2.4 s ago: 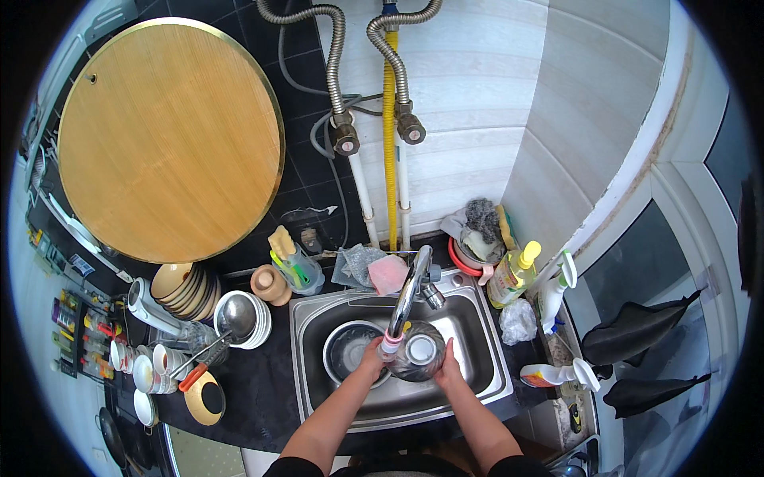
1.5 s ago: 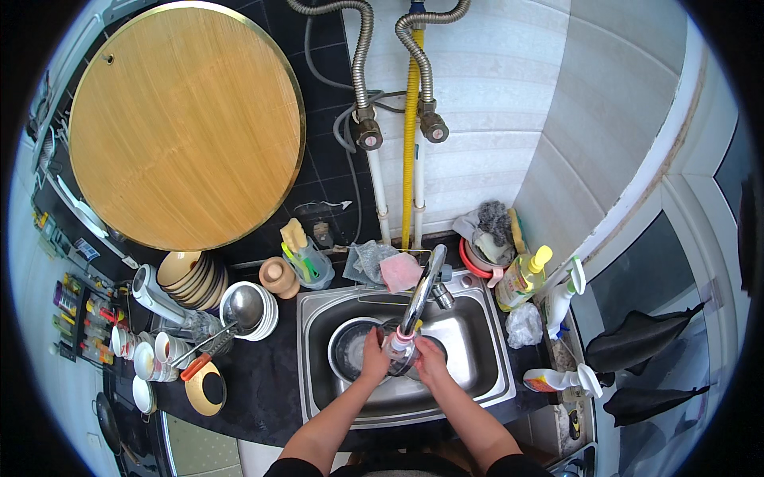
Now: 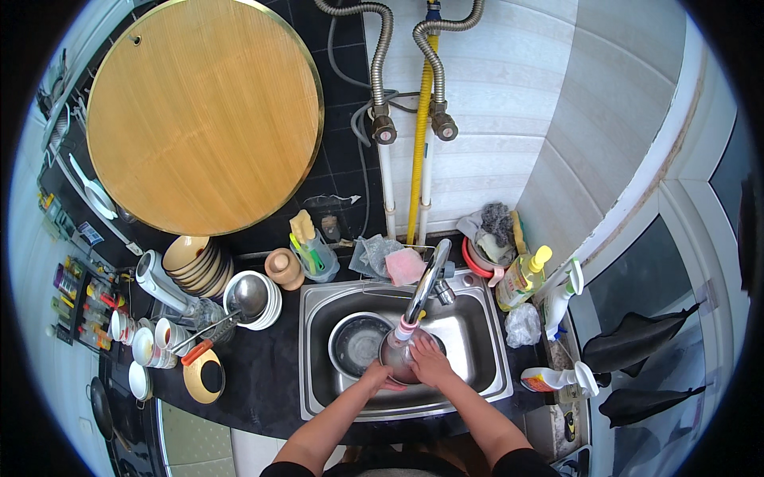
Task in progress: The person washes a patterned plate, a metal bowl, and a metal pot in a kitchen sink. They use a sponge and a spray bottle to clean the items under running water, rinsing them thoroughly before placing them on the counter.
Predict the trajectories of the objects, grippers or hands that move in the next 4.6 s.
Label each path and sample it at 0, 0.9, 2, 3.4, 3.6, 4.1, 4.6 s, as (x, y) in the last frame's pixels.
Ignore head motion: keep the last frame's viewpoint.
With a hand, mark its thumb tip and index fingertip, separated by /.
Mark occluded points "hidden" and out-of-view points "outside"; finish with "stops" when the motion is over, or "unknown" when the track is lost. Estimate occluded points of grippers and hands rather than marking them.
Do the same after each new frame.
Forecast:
small steel bowl: (406, 355) (409, 353) (375, 355) (194, 403) (161, 400) (144, 379) (144, 378)
left hand: (392, 370)/(390, 358) (385, 358)/(386, 361) (349, 364)/(349, 342) (192, 424)/(185, 417) (166, 420)/(164, 419) (150, 391)/(151, 395) (152, 384)/(155, 390)
right hand: (408, 366)/(406, 351) (435, 348)/(437, 338) (400, 356)/(399, 351) (233, 358)/(230, 351) (192, 342)/(188, 336) (164, 340)/(159, 334) (198, 321)/(195, 312)

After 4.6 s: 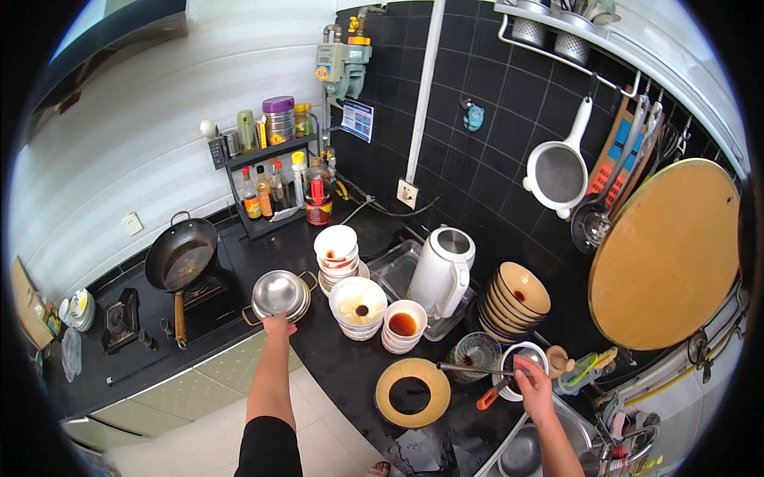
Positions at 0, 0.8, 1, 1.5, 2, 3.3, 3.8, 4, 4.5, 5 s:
small steel bowl: (278, 293) (293, 304) stops
small steel bowl: hidden outside outside outside (549, 473) (552, 464) (550, 476) (550, 475) (560, 469) (563, 466)
left hand: (284, 309)/(277, 313) (534, 420)/(543, 406) (538, 455)/(547, 445) (527, 476)/(532, 469) (548, 472)/(532, 466) outside/(548, 461) outside outside outside/(552, 476) (551, 476)/(553, 470)
right hand: (519, 373)/(518, 360) outside outside outside outside outside outside (558, 473)/(552, 474) (564, 463)/(564, 460) (564, 462)/(573, 454)

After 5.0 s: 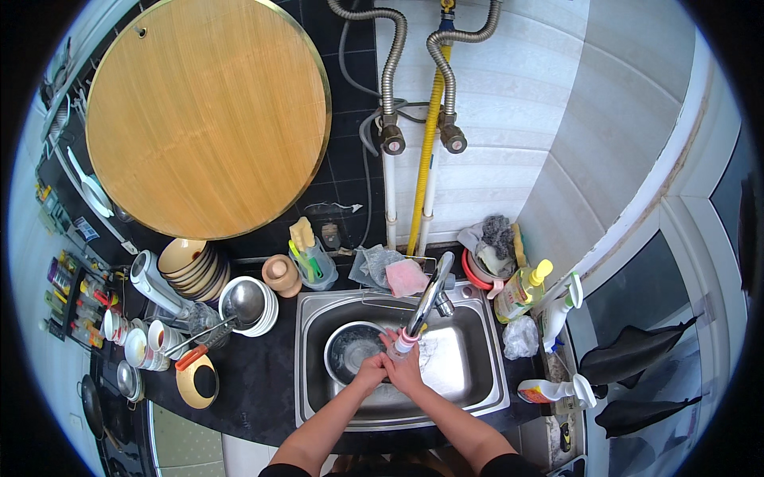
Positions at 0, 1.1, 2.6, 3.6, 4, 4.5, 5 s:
small steel bowl: (393, 354) (402, 359) (421, 348) (399, 361) stops
left hand: (397, 369)/(398, 360) (373, 344)/(381, 343) (410, 344)/(401, 330) (378, 335)/(388, 342) (395, 373)/(398, 363) (401, 375)/(400, 369) (400, 380)/(399, 375)
right hand: (385, 351)/(390, 336) (434, 346)/(418, 347) (432, 354)/(429, 351) (426, 348)/(420, 350) (407, 340)/(407, 338) (400, 351)/(405, 335) (410, 338)/(406, 333)

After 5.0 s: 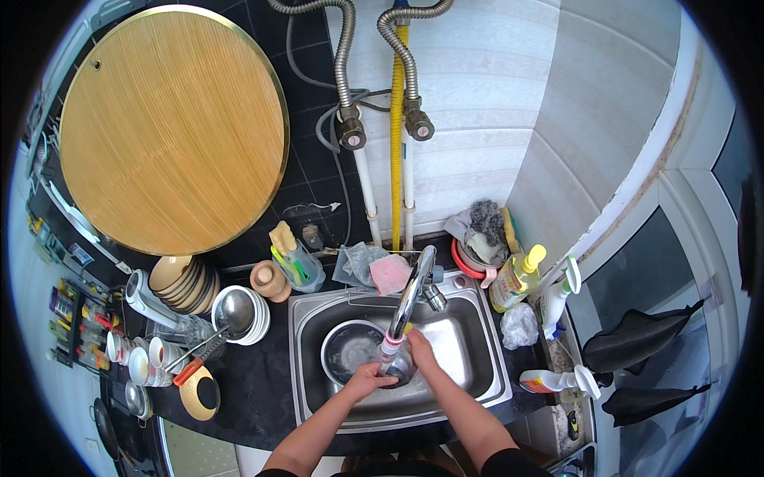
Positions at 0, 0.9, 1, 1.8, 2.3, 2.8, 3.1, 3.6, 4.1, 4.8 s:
small steel bowl: (396, 361) (387, 354) (389, 355) (410, 343) (376, 352) (406, 353) (384, 361) (391, 345) (399, 364) (395, 362)
left hand: (396, 379)/(395, 373) (379, 361)/(379, 349) (377, 360)/(378, 348) (374, 329)/(389, 333) (348, 347)/(365, 351) (367, 352)/(380, 354) (352, 357)/(370, 362) (365, 357)/(368, 356) (383, 375)/(378, 363) (378, 374)/(371, 362)
right hand: (403, 335)/(400, 330) (408, 340)/(408, 333) (413, 337)/(407, 334) (442, 342)/(434, 339) (400, 353)/(397, 345) (431, 357)/(425, 348) (408, 366)/(402, 355) (403, 345)/(404, 339) (400, 374)/(397, 360) (409, 359)/(412, 339)

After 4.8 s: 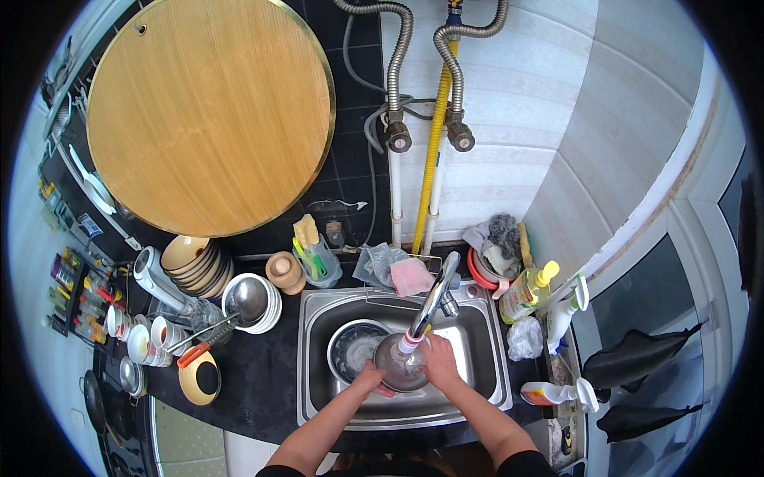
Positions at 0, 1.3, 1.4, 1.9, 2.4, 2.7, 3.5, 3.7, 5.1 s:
small steel bowl: (402, 363) (412, 372) (410, 372) (403, 363) (396, 357) (410, 354) (372, 365) (353, 370) (130, 373)
left hand: (384, 374)/(377, 362) (394, 363)/(391, 374) (391, 363)/(389, 376) (379, 359)/(381, 359) (374, 360)/(370, 347) (387, 358)/(382, 347) (344, 379)/(346, 354) (327, 389)/(325, 361) (137, 387)/(141, 389)
right hand: (417, 361)/(421, 342) (437, 364)/(446, 372) (437, 356)/(445, 370) (433, 358)/(435, 367) (422, 363)/(429, 363) (434, 359)/(438, 362) (397, 368)/(396, 361) (382, 364)/(380, 351) (226, 323)/(221, 314)

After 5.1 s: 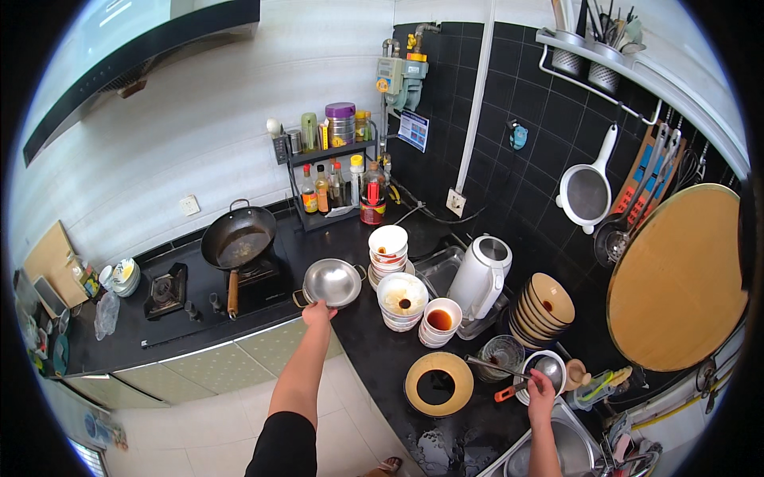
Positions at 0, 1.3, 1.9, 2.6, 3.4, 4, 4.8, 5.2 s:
metal pot: (528, 461) (528, 461) (527, 460) (543, 470) outside outside stops
left hand: (322, 299)/(321, 301) (452, 415)/(452, 416) (491, 475)/(497, 472) outside/(527, 475) (555, 476)/outside outside stops
right hand: (529, 382)/(532, 372) (537, 476)/(539, 471) outside outside outside unknown

